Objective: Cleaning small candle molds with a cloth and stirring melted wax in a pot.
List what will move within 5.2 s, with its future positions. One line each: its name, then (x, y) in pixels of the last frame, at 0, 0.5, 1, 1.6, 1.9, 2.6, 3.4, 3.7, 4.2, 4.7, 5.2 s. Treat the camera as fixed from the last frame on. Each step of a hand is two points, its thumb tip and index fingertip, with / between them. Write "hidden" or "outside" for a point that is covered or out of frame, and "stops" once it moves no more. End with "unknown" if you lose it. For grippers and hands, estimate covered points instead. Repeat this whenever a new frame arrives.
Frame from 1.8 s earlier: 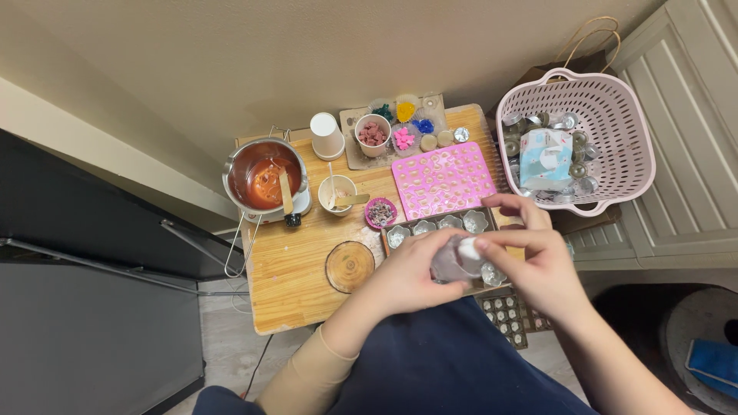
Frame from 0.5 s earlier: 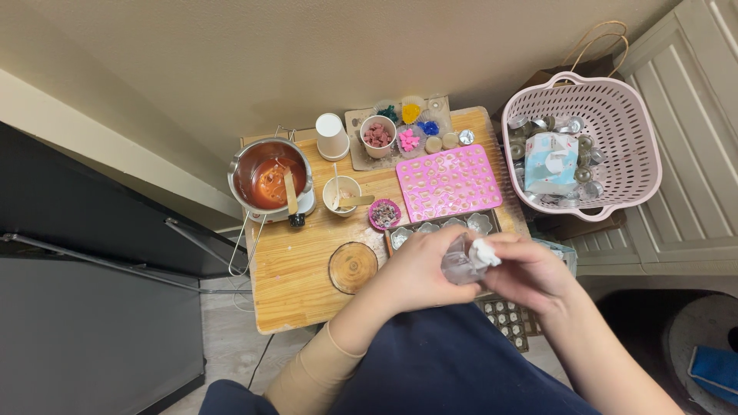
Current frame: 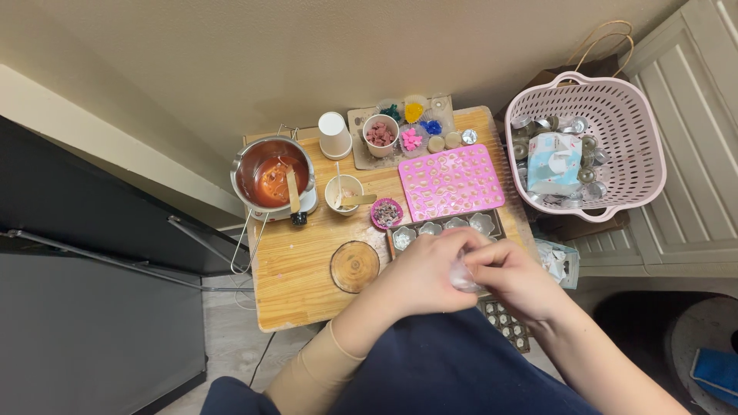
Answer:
clear flower-shaped glass candle mold: (462, 273) (463, 260) (457, 262) (458, 251) (457, 250) (471, 272) (460, 287) hidden hidden hidden hidden
clear flower-shaped glass candle mold: (498, 276) (498, 276) (498, 276) (498, 276) (498, 276) (498, 276) (498, 276) (498, 276) (499, 278) (502, 255) (488, 222)
small white wiping cloth: (464, 278) (476, 254) (455, 267) (489, 239) (506, 223) (520, 248) (515, 279) (517, 280) (526, 282) (519, 271) (494, 250)
left hand: (474, 292)/(480, 255) (476, 285)/(472, 239) (461, 279)/(462, 254) (472, 284)/(477, 232) (466, 281)/(467, 230) (471, 295)/(481, 254) (453, 302)/(465, 273) (470, 295)/(483, 265) (471, 295)/(484, 270) (490, 289)/(496, 262) (472, 279)/(485, 250)
right hand: (465, 273)/(454, 271) (488, 246)/(472, 246) (459, 263)/(448, 263) (497, 230)/(466, 225) (523, 222)/(500, 217) (527, 249)/(515, 246) (524, 282)/(513, 277) (526, 283)/(516, 278) (535, 285)/(524, 278) (531, 275)/(516, 268) (507, 251)/(499, 241)

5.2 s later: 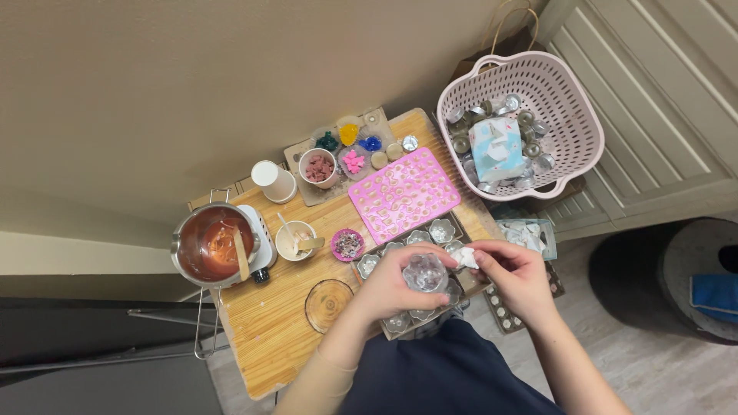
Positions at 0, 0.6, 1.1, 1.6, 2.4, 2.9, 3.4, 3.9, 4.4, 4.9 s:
clear flower-shaped glass candle mold: (424, 274) (403, 262) (387, 277) (386, 293) (428, 298) (387, 289) (384, 300) (402, 282) (406, 271) (410, 263)
small white wiping cloth: (466, 257) (451, 240) (440, 248) (448, 240) (449, 233) (458, 233) (460, 238) (486, 236) (441, 274) (421, 278)
left hand: (445, 304)/(452, 269) (432, 296)/(445, 253) (423, 301)/(430, 261) (422, 310)/(433, 262) (457, 310)/(442, 258) (435, 301)/(432, 248) (431, 314)/(434, 257) (447, 294)/(425, 244) (448, 279)/(421, 244) (439, 263)/(410, 241)
right hand: (478, 256)/(469, 247) (465, 239)/(462, 229) (457, 247)/(457, 237) (469, 241)/(464, 242) (470, 245)/(466, 237) (493, 236)/(486, 229) (507, 227)/(451, 216) (476, 239)/(477, 209) (462, 267)/(439, 261) (430, 291)/(425, 271)

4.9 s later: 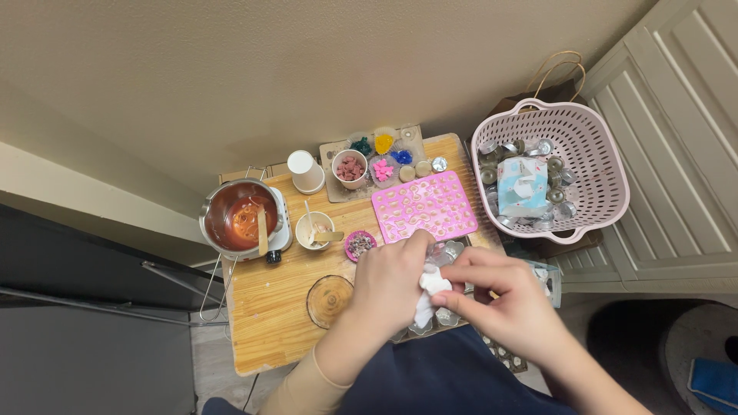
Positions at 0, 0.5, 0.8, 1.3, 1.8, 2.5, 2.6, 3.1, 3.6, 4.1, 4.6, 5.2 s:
clear flower-shaped glass candle mold: (435, 265) (437, 255) (435, 249) (423, 257) (428, 264) (447, 263) (447, 263) (453, 260) (456, 263) (447, 262) (450, 265) (450, 256)
small white wiping cloth: (431, 288) (455, 271) (457, 269) (446, 261) (448, 268) (457, 265) (456, 267) (456, 258) (486, 243) (457, 255) (453, 262) (454, 252)
left hand: (450, 278)/(427, 252) (419, 232)/(455, 252) (453, 249)/(452, 253) (401, 224)/(438, 254) (435, 292)/(426, 268) (447, 271)/(430, 253) (446, 272)/(428, 256) (462, 275)/(439, 259) (459, 274)/(441, 260) (452, 279)/(436, 261) (459, 296)/(451, 272) (456, 280)/(442, 259)
right hand: (438, 302)/(436, 282) (461, 280)/(453, 263) (460, 270)/(458, 253) (449, 264)/(442, 263) (448, 269)/(449, 283) (465, 263)/(457, 256) (463, 269)/(453, 259) (465, 275)/(453, 274) (503, 245)/(484, 258) (461, 272)/(456, 253) (464, 270)/(457, 282) (464, 269)/(458, 256)

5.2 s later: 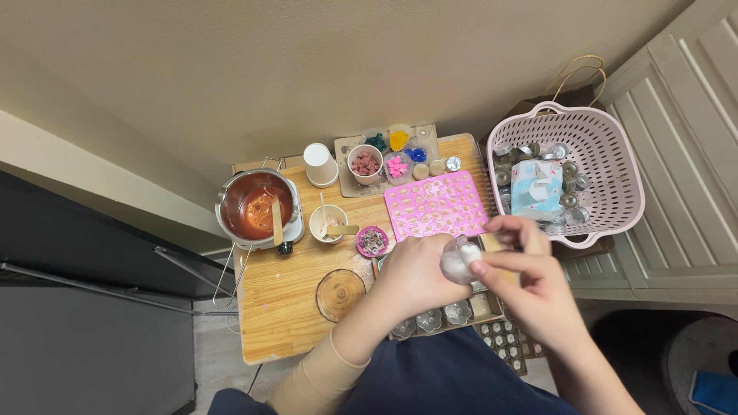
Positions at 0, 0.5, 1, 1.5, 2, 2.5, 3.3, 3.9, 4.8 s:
small white wiping cloth: (467, 257) (477, 240) (464, 250) (463, 254) (471, 255) (469, 260) (470, 258) (463, 259) (465, 270)
left hand: (468, 285)/(453, 263) (473, 286)/(463, 237) (464, 269)/(454, 239) (476, 265)/(465, 238) (479, 271)/(469, 239) (483, 271)/(478, 236) (474, 277)/(454, 244) (465, 293)/(457, 248) (466, 293)/(458, 271)
right hand: (477, 274)/(470, 261) (490, 250)/(481, 243) (471, 259)/(480, 246) (472, 261)/(455, 259) (487, 256)/(464, 261) (483, 264)/(469, 259) (485, 264)/(466, 264) (471, 274)/(463, 267) (476, 287)/(466, 281)

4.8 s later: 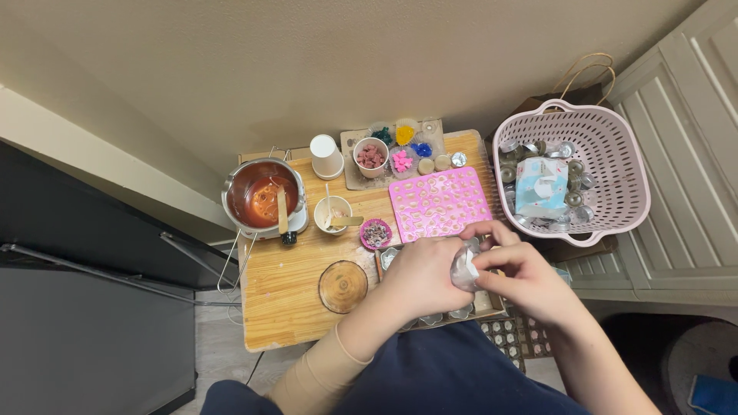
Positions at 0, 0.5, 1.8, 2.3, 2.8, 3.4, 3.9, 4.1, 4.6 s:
small white wiping cloth: (467, 267) (469, 264) (465, 264) (462, 268) (465, 259) (485, 242) (462, 268) (468, 270) (510, 229)
left hand: (468, 291)/(460, 268) (470, 281)/(482, 247) (468, 284)/(454, 266) (460, 291)/(455, 274) (461, 286)/(446, 273) (466, 294)/(453, 254) (465, 287)/(449, 251) (471, 287)/(461, 265) (465, 288)/(474, 247)
right hand: (477, 285)/(468, 279) (480, 266)/(468, 272) (474, 279)/(458, 270) (465, 282)/(453, 278) (469, 274)/(458, 267) (491, 255)/(483, 243) (473, 279)/(463, 267) (474, 282)/(462, 273) (514, 240)/(504, 230)

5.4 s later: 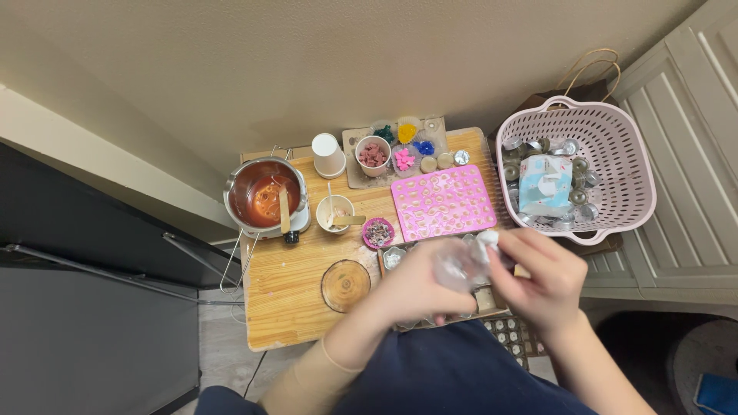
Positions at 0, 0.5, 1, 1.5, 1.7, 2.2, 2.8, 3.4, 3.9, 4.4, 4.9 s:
clear flower-shaped glass candle mold: (459, 264) (458, 266) (463, 250) (452, 243) (460, 238) (468, 257) (489, 297) stops
small white wiping cloth: (487, 242) (495, 260) (501, 265) (498, 250) (481, 270) (539, 225) (531, 267) (516, 271) (518, 259) (542, 220) (563, 213)
left hand: (471, 305)/(478, 269) (453, 233)/(478, 258) (451, 218)/(479, 239) (448, 229)/(458, 239) (461, 239)/(467, 237) (493, 287)/(472, 232) (494, 312)/(489, 292) (490, 276)/(495, 271) (517, 269)/(522, 260) (544, 228)/(551, 222) (579, 217)/(572, 207)
right hand: (490, 246)/(496, 234) (492, 259)/(499, 250) (498, 266)/(508, 265) (496, 250)/(502, 251) (472, 273)/(479, 260) (545, 231)/(548, 219) (538, 275)/(540, 268) (534, 280)/(536, 270) (524, 266)/(528, 254) (596, 242)/(555, 232) (567, 244)/(557, 231)

